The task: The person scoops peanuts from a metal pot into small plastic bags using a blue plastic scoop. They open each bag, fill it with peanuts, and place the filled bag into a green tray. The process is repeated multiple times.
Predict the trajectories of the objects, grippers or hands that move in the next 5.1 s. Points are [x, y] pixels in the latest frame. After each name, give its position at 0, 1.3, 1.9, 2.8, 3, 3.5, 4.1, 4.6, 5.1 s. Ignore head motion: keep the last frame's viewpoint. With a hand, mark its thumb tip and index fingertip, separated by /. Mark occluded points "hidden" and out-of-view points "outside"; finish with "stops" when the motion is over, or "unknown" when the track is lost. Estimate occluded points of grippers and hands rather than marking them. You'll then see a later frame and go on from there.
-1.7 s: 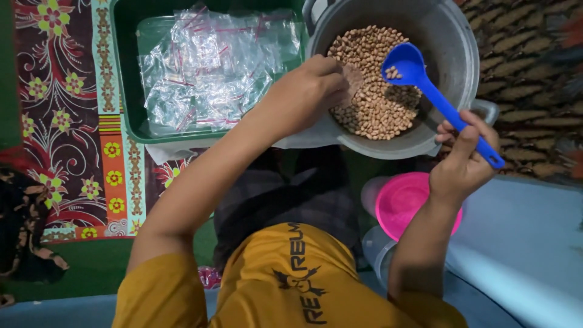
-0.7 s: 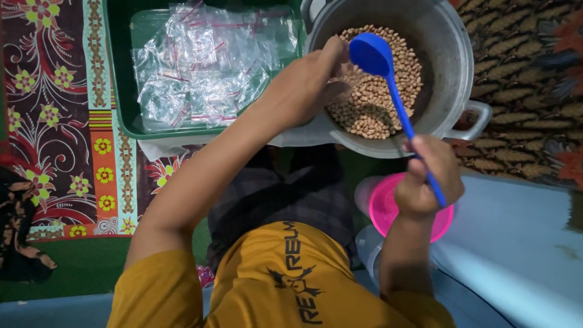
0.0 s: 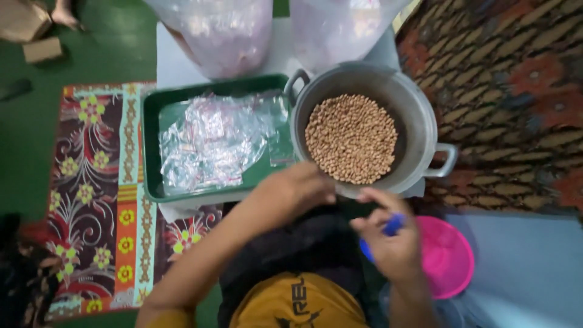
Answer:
blue plastic scoop: [384, 231] [387, 299] [343, 249] [330, 246] [330, 242] [341, 217] [364, 224] [406, 142] [372, 134]
small clear plastic bag: [281, 149] [281, 149] [281, 149] [268, 155] [290, 210] [301, 207] [307, 232] [294, 167] [308, 157]
left hand: [332, 199]/[335, 187] [230, 20]/[229, 18] [249, 153]/[238, 131] [265, 171]/[266, 167] [284, 221]/[286, 220] [307, 223]/[304, 220] [300, 248]/[304, 235] [283, 176]/[283, 169] [296, 161]/[299, 155]
right hand: [360, 218]/[368, 196] [368, 267]/[367, 266] [326, 253]/[327, 251] [310, 248]/[309, 245] [301, 243]/[301, 236] [307, 213]/[309, 213] [318, 228]/[327, 227] [447, 154]/[434, 146] [395, 148]/[387, 141]

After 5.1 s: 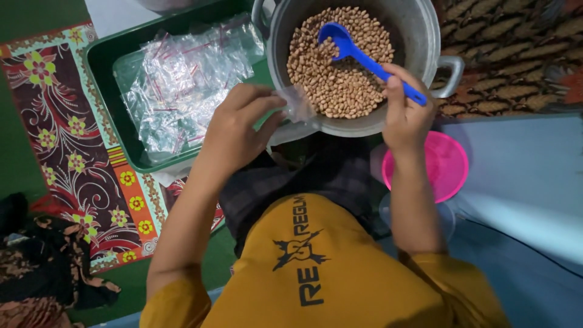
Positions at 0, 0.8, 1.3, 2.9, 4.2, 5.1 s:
blue plastic scoop: [366, 62] [388, 61] [370, 77] [360, 166] [382, 152] [350, 160]
small clear plastic bag: [295, 104] [307, 72] [311, 68] [326, 152] hidden hidden
left hand: [283, 109]/[285, 104] [307, 82]/[305, 79] [318, 75]/[300, 63] [329, 154]/[329, 151] unknown
right hand: [394, 76]/[384, 68] [429, 86]/[417, 73] [409, 112]/[398, 96] [331, 151]/[333, 152] [351, 141]/[355, 133] [327, 158]/[327, 154]

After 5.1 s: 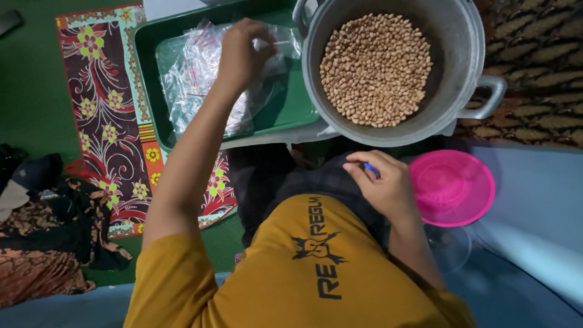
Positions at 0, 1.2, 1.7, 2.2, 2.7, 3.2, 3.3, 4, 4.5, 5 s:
blue plastic scoop: [371, 169] [366, 178] [350, 169] [352, 167] [345, 169] [369, 170] [407, 174] [405, 82] [428, 82] [429, 83]
small clear plastic bag: [279, 44] [324, 157] [320, 159] [317, 157] [321, 163] [326, 180] [320, 173] [308, 133] [337, 97] [339, 82]
left hand: [276, 47]/[274, 47] [307, 164]/[308, 158] [322, 169]/[320, 165] [326, 171]/[321, 169] [317, 166]/[316, 162] [315, 186]/[315, 185] [314, 179]/[315, 177] [301, 141]/[301, 134] [332, 108]/[332, 99] [334, 93]/[333, 88]
right hand: [348, 165]/[349, 160] [341, 160]/[353, 144] [322, 168]/[325, 162] [320, 170]/[327, 163] [328, 166]/[331, 167] [353, 181]/[350, 177] [403, 160]/[382, 159] [434, 102]/[424, 90] [457, 110]/[450, 97] [459, 114]/[452, 100]

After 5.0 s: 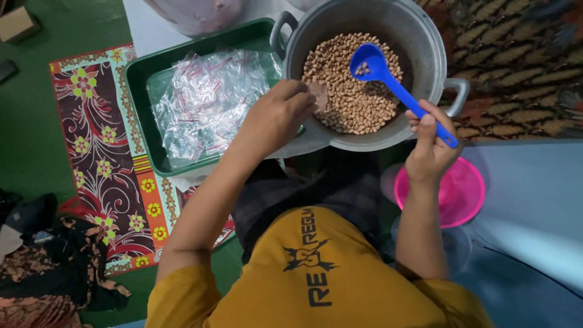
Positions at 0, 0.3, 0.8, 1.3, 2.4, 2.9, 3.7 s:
blue plastic scoop: [398, 89] [401, 90] [399, 89] [396, 91] [378, 161] [366, 167] [395, 176]
small clear plastic bag: [316, 96] [316, 92] [315, 95] [315, 92] [342, 157] [335, 158] [258, 111]
left hand: [313, 106]/[312, 102] [310, 101]/[311, 97] [312, 106]/[310, 101] [314, 101]/[310, 85] [346, 167]/[343, 154] [335, 161]/[332, 160] [270, 104]/[268, 102]
right hand: [428, 114]/[421, 103] [428, 116]/[422, 104] [425, 115]/[420, 103] [435, 121]/[425, 108] [344, 158]/[347, 152] [338, 160]/[339, 160] [372, 152]/[375, 149]

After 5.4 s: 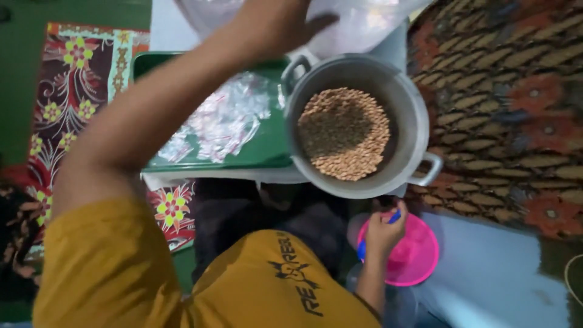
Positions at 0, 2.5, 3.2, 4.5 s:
blue plastic scoop: [379, 232] hidden [331, 226] [303, 217]
bunch of clear zip bags with pink strips: hidden hidden [229, 113] [211, 115]
right hand: [379, 210]/[393, 204] [371, 182]/[382, 186] [310, 209]/[312, 205] [278, 213]/[279, 208]

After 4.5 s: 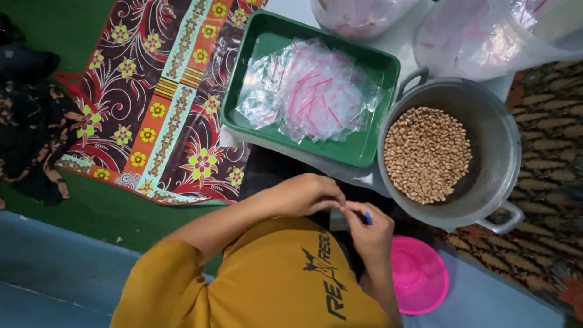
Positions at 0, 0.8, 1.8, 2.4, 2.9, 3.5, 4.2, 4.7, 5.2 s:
blue plastic scoop: [367, 219] [361, 228] [381, 245] [451, 158] [462, 169] [468, 175] [466, 173] [450, 168] [466, 173]
small clear plastic bag: [339, 213] [342, 198] [337, 204] [329, 183] [369, 149] [401, 141] [411, 134] stops
left hand: [342, 207]/[343, 204] [339, 208]/[338, 208] [332, 210]/[331, 211] [328, 191]/[331, 185] [362, 155]/[368, 153] [394, 146]/[394, 146] [403, 141]/[403, 131] [402, 137]/[410, 129] [400, 141]/[415, 127]
right hand: [341, 207]/[345, 203] [346, 204]/[349, 201] [373, 222]/[369, 223] [448, 183]/[458, 170] [480, 204]/[478, 188] [485, 213]/[481, 197] [479, 234]/[475, 212] [453, 195]/[454, 182] [480, 208]/[477, 194]

